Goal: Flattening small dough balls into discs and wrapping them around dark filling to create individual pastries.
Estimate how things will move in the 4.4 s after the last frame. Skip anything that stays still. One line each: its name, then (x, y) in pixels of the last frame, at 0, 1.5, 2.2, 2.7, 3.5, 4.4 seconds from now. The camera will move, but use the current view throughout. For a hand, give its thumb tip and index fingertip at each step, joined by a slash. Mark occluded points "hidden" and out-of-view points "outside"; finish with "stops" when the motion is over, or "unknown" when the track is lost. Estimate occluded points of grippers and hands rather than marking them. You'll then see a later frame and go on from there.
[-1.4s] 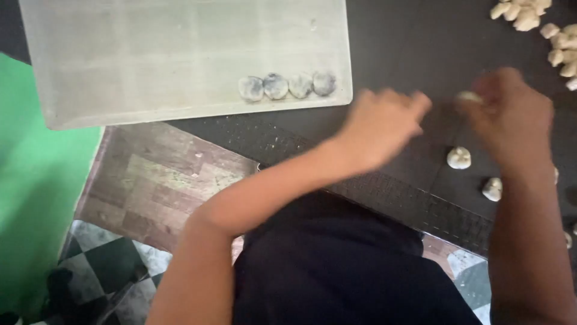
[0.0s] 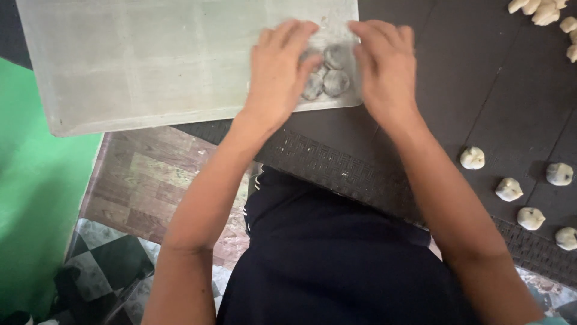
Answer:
filled dough pastry: (472, 158) (472, 158) (482, 161) (418, 113) (309, 31) hidden
filled dough pastry: (509, 189) (509, 189) (513, 193) (445, 131) (329, 24) hidden
left hand: (317, 54)/(316, 31) (279, 53)/(289, 30) (470, 157)/(487, 143) (338, 72)/(343, 58) (308, 27)/(300, 20) (298, 6)/outside
right hand: (361, 46)/(350, 27) (308, 112)/(337, 52) (514, 183)/(525, 164) (406, 109)/(402, 103) (336, 22)/(334, 8) (283, 79)/(310, 17)

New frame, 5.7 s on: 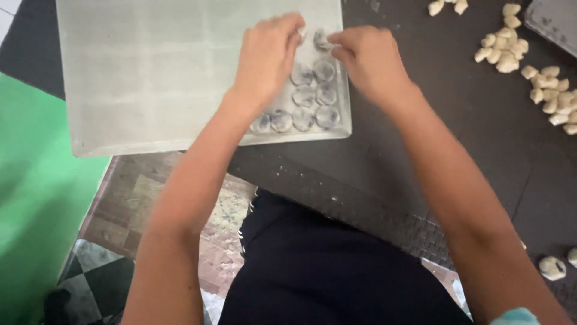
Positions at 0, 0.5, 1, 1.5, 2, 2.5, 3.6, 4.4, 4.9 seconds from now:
filled dough pastry: (300, 34) (290, 31) (303, 38) (305, 52) (300, 53) stops
filled dough pastry: (323, 40) (317, 34) (322, 42) (317, 47) stops
filled dough pastry: (515, 243) (515, 243) (515, 243) (515, 243) (515, 243) (515, 243) (515, 243) (302, 29) (297, 28)
filled dough pastry: (572, 257) (572, 257) (572, 257) (572, 257) (572, 257) (572, 257) (572, 257) (320, 28) (318, 26)
left hand: (296, 39)/(298, 33) (257, 24)/(264, 21) (306, 31)/(299, 24) (303, 49)/(300, 40) (293, 12)/(298, 3) (506, 215)/(507, 205) (282, 16)/(287, 8) (302, 31)/(300, 17) (299, 32)/(294, 16)
right hand: (337, 51)/(331, 42) (267, 127)/(291, 68) (322, 40)/(330, 31) (322, 40)/(316, 36) (284, 87)/(310, 40) outside (328, 9)/outside (326, 23)/(319, 9) (314, 28)/(320, 2)

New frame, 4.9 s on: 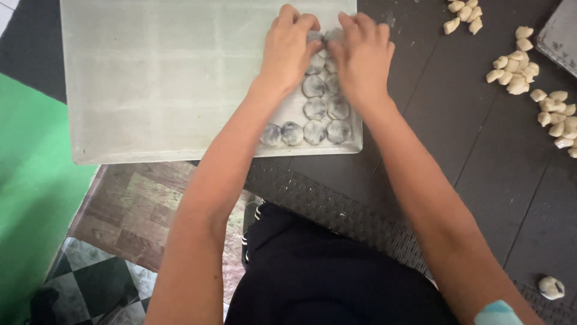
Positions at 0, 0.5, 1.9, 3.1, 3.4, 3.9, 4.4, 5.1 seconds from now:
filled dough pastry: (551, 287) (551, 287) (551, 287) (551, 287) (332, 18) (334, 21) stops
left hand: (317, 44)/(314, 29) (295, 15)/(298, 19) (453, 200)/(465, 189) (298, 171)/(299, 158) (300, 167)/(299, 154) (316, 176)/(321, 165) (462, 57)/(470, 51) outside
right hand: (335, 43)/(342, 17) (293, 73)/(313, 35) (463, 183)/(477, 159) outside (337, 13)/(332, 11) (321, 49)/(345, 7) (525, 94)/(522, 89) outside

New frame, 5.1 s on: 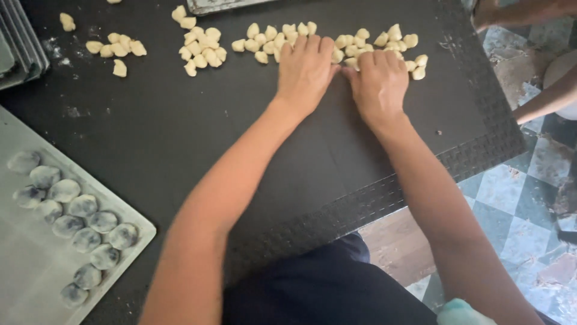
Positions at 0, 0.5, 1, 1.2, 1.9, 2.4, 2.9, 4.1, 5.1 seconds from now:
small dough piece: hidden hidden (344, 107) (347, 133) stops
small dough piece: hidden hidden (298, 126) (276, 157) stops
small dough piece: hidden hidden hidden hidden (280, 94) (221, 176) stops
small dough piece: hidden hidden hidden hidden (339, 111) (303, 185) stops
small dough piece: hidden hidden hidden hidden hidden hidden (261, 143) (238, 158) (238, 158)
small dough piece: hidden hidden hidden hidden hidden hidden (312, 143) (285, 155) (285, 155)
left hand: (336, 66)/(325, 52) (324, 93)/(324, 88) (298, 116)/(310, 119) (284, 72)/(276, 64) (272, 79)/(269, 82) (285, 66)/(286, 46) (249, 126)/(281, 133) (253, 57)/(250, 56) (244, 60)/(234, 39)
right hand: (345, 69)/(367, 71) (373, 93)/(365, 92) (354, 95)/(335, 82) (320, 66)/(322, 58) (343, 107)/(325, 110) (304, 47)/(312, 51) (333, 118)/(305, 110) (299, 31)/(289, 28) (284, 84)/(276, 95)

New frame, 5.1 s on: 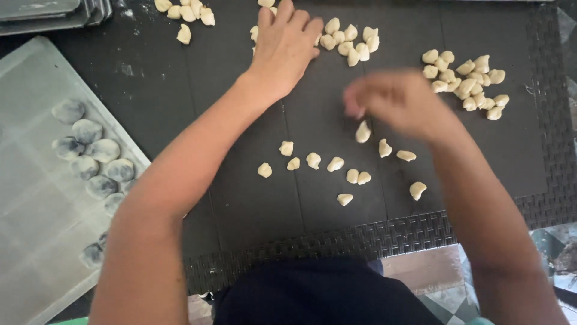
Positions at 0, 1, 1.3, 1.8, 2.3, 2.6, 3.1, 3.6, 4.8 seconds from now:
small dough piece: (344, 199) (344, 199) (344, 199) (344, 199) (344, 199) (344, 199) (340, 199) (329, 220) (340, 216)
small dough piece: hidden hidden (349, 86) (346, 150) stops
small dough piece: hidden hidden (287, 147) (286, 175) stops
small dough piece: hidden hidden (344, 47) (344, 47) (344, 47) (331, 55) (256, 128) stops
small dough piece: hidden hidden hidden hidden (360, 52) (384, 48) (312, 227) stops
left hand: (314, 52)/(312, 28) (315, 32)/(322, 34) (289, 140)/(273, 133) (326, 22)/(330, 13) (333, 57)/(340, 35) (318, 60)/(329, 49) (310, 233)/(315, 224) (289, 247)/(299, 239) (385, 188)/(388, 185)
right hand: (362, 94)/(347, 102) (348, 30)/(352, 25) (363, 80)/(356, 77) (365, 51)/(367, 50) (368, 62)/(374, 59) (395, 52)/(390, 55) (339, 225)/(342, 221) (328, 174)/(305, 167) (424, 196)/(425, 193)

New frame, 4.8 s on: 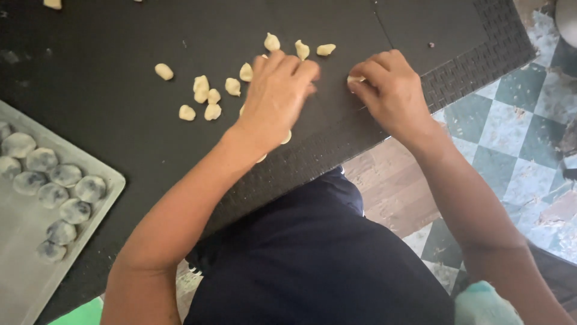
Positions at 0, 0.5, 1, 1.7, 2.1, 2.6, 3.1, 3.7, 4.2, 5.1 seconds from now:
small dough piece: (356, 80) (373, 86) (338, 104) (356, 94) (368, 87) stops
small dough piece: (325, 49) (325, 49) (325, 49) (325, 49) (334, 51) (345, 54) (358, 57) (354, 56) stops
small dough piece: hidden (352, 100) (338, 101) (318, 103) (313, 106) (323, 105) stops
small dough piece: (278, 90) (278, 90) (278, 90) (311, 121) (305, 124) stops
small dough piece: (262, 63) (262, 63) (262, 63) (262, 63) (262, 63) (262, 63) (262, 63) (262, 63) (266, 60) (307, 39)
left hand: (312, 87)/(310, 80) (346, 107)/(359, 88) (259, 79)/(266, 79) (308, 117)/(303, 119) (290, 124)/(288, 102) (261, 68)/(268, 66) (337, 60)/(333, 55) (237, 59)/(246, 41) (268, 62)/(258, 57) (225, 45)/(238, 14)
right hand: (354, 81)/(354, 77) (384, 32)/(368, 8) (343, 50)/(327, 29) (317, 100)/(317, 96) (310, 44)/(295, 39) (327, 53)/(319, 58) (363, 56)/(367, 55) (352, 10)/outside (271, 43)/(271, 33) unknown

